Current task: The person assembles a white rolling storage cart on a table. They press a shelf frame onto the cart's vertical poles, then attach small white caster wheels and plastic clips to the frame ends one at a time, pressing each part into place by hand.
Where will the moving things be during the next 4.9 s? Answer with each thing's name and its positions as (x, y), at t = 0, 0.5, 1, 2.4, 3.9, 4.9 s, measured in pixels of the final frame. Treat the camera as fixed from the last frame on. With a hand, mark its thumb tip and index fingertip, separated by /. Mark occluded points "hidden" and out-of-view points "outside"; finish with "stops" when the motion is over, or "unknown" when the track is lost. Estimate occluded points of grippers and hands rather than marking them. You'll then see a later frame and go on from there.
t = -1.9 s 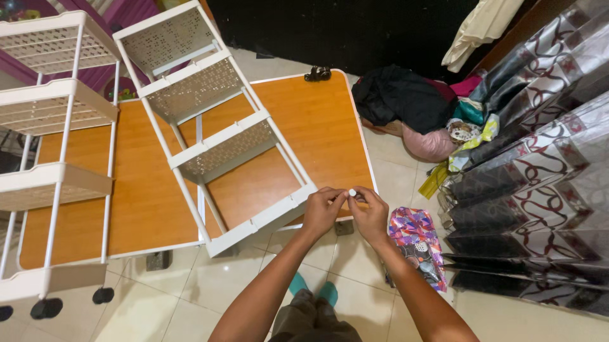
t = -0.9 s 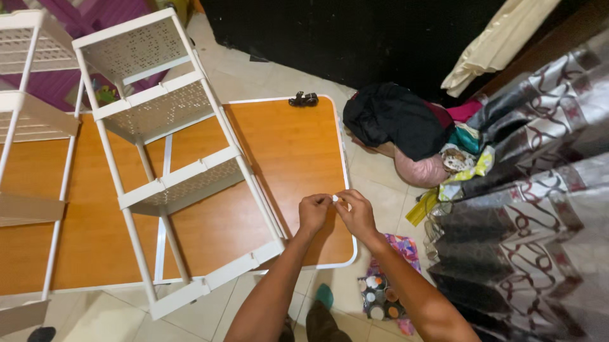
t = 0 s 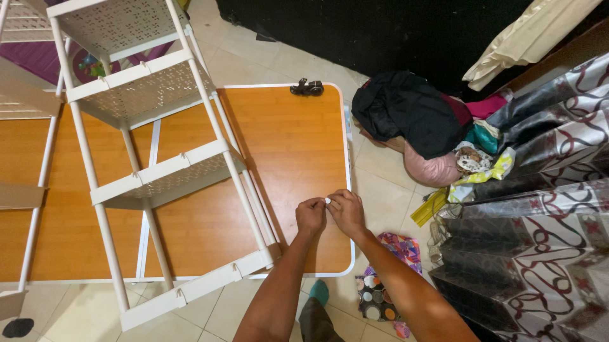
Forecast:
left hand: (321, 201)/(324, 200) (321, 202)/(322, 204) (319, 220)/(321, 216) (244, 273)/(245, 258) stops
right hand: (329, 206)/(330, 197) (331, 207)/(334, 195) (346, 215)/(345, 205) (298, 276)/(303, 265) (284, 245)/(271, 250) (288, 245)/(272, 253)

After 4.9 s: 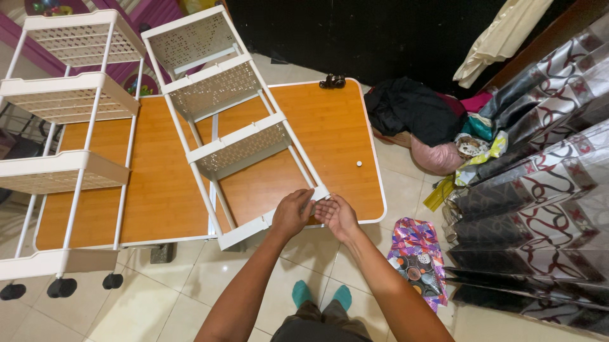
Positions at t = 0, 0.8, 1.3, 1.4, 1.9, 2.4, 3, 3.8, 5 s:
small round white cap: hidden hidden hidden hidden hidden hidden (326, 198) (340, 198) (361, 196)
left hand: (313, 202)/(312, 191) (313, 201)/(312, 191) (313, 201)/(313, 191) (313, 201)/(313, 191) (313, 201)/(313, 191) (313, 202)/(312, 191) (313, 201)/(312, 191) (317, 197)/(315, 189) (355, 199)/(355, 197)
right hand: (334, 194)/(322, 202) (333, 195)/(325, 201) (332, 195)/(326, 199) (331, 196)/(325, 200) (335, 197)/(327, 198) (332, 197)/(327, 200) (332, 197)/(326, 199) (339, 203)/(342, 196) (361, 203)/(361, 194)

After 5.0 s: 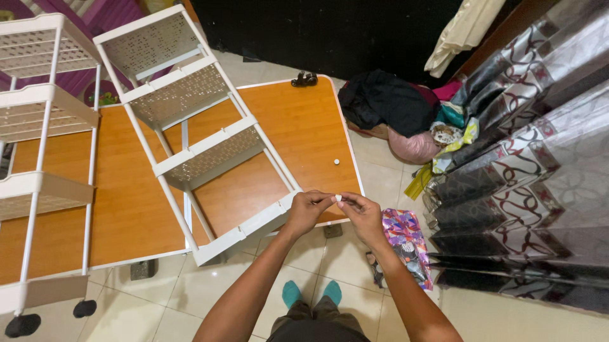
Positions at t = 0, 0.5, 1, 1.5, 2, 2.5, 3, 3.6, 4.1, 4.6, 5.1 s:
small round white cap: (338, 198) (355, 192) (355, 182) (351, 179) (345, 174) stops
left hand: (333, 200)/(333, 198) (349, 194)/(347, 194) (349, 187)/(348, 184) (345, 184)/(345, 182) (340, 179)/(341, 180) (337, 177)/(339, 179) (336, 178)/(336, 178) (343, 217)/(338, 211) (328, 219)/(323, 210) (280, 229)/(278, 217) (265, 226)/(263, 217)
right hand: (340, 203)/(339, 194) (355, 200)/(355, 193) (355, 188)/(355, 183) (352, 184)/(350, 182) (346, 179)/(344, 180) (344, 178)/(342, 179) (347, 178)/(344, 179) (366, 205)/(362, 206) (352, 207)/(348, 208) (330, 207)/(326, 207) (315, 208)/(312, 209)

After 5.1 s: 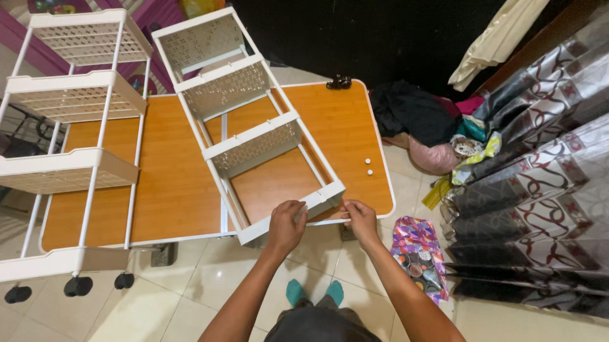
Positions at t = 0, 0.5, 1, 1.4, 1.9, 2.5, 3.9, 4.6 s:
white plastic hook clip: (321, 195) (321, 195) (321, 195) (321, 195) (323, 196) (322, 196) (330, 199) (340, 185)
left hand: (305, 212)/(303, 203) (310, 208)/(306, 197) (310, 206)/(305, 196) (310, 206)/(306, 196) (310, 206)/(305, 197) (310, 206)/(305, 196) (322, 198)/(323, 193) (332, 187)/(332, 185)
right hand: (347, 202)/(343, 203) (337, 200)/(333, 201) (331, 201)/(327, 203) (328, 199)/(323, 203) (325, 198)/(320, 203) (325, 199)/(321, 204) (336, 203)/(334, 209) (348, 193)/(346, 189)

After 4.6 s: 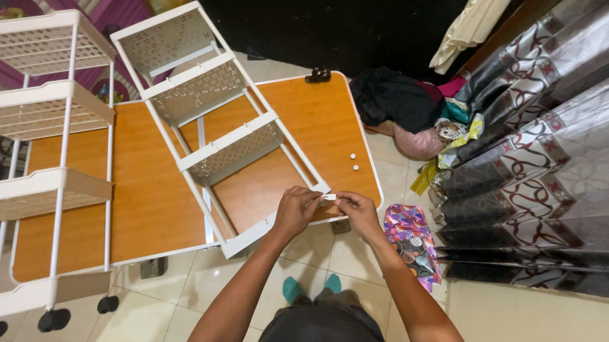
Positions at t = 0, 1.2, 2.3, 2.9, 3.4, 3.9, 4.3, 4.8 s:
white plastic hook clip: (329, 197) (371, 146) (355, 149) stops
left hand: (321, 199)/(321, 196) (364, 149)/(362, 146) (350, 153)/(348, 152) (350, 151)/(347, 151) (351, 154)/(346, 153) (367, 148)/(357, 143) (381, 157)/(375, 150) (355, 182)/(351, 173)
right hand: (339, 201)/(336, 196) (376, 149)/(375, 146) (360, 151)/(359, 149) (363, 153)/(362, 149) (367, 154)/(367, 149) (375, 150)/(375, 145) (387, 149)/(387, 141) (386, 162)/(388, 154)

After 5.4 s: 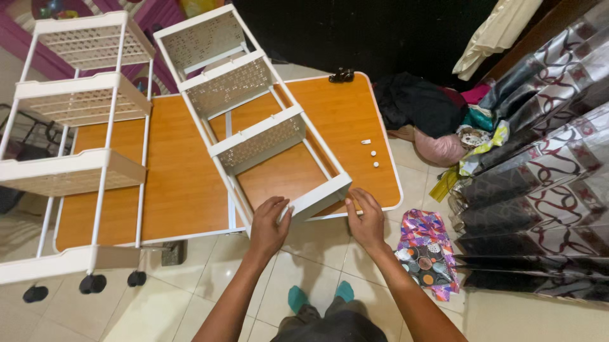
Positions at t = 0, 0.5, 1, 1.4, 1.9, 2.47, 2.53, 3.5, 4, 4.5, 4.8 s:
white plastic hook clip: (291, 207) (291, 207) (291, 207) (291, 207) (291, 207) (293, 212) (293, 212) (300, 219) (303, 216) (309, 212) (315, 206)
left hand: (291, 210)/(287, 200) (276, 225)/(270, 212) (275, 226)/(270, 215) (275, 227)/(270, 216) (275, 227)/(270, 216) (275, 226)/(270, 215) (275, 226)/(270, 215) (275, 226)/(270, 216) (292, 215)/(291, 209) (300, 213)/(302, 209) (307, 208)/(308, 204)
right hand: (349, 201)/(352, 190) (320, 216)/(324, 204) (300, 223)/(304, 211) (291, 223)/(297, 211) (293, 221)/(295, 212) (293, 221)/(298, 213) (292, 220)/(298, 213) (302, 227)/(306, 219) (310, 223)/(312, 213) (315, 218)/(318, 206) (321, 213)/(322, 202)

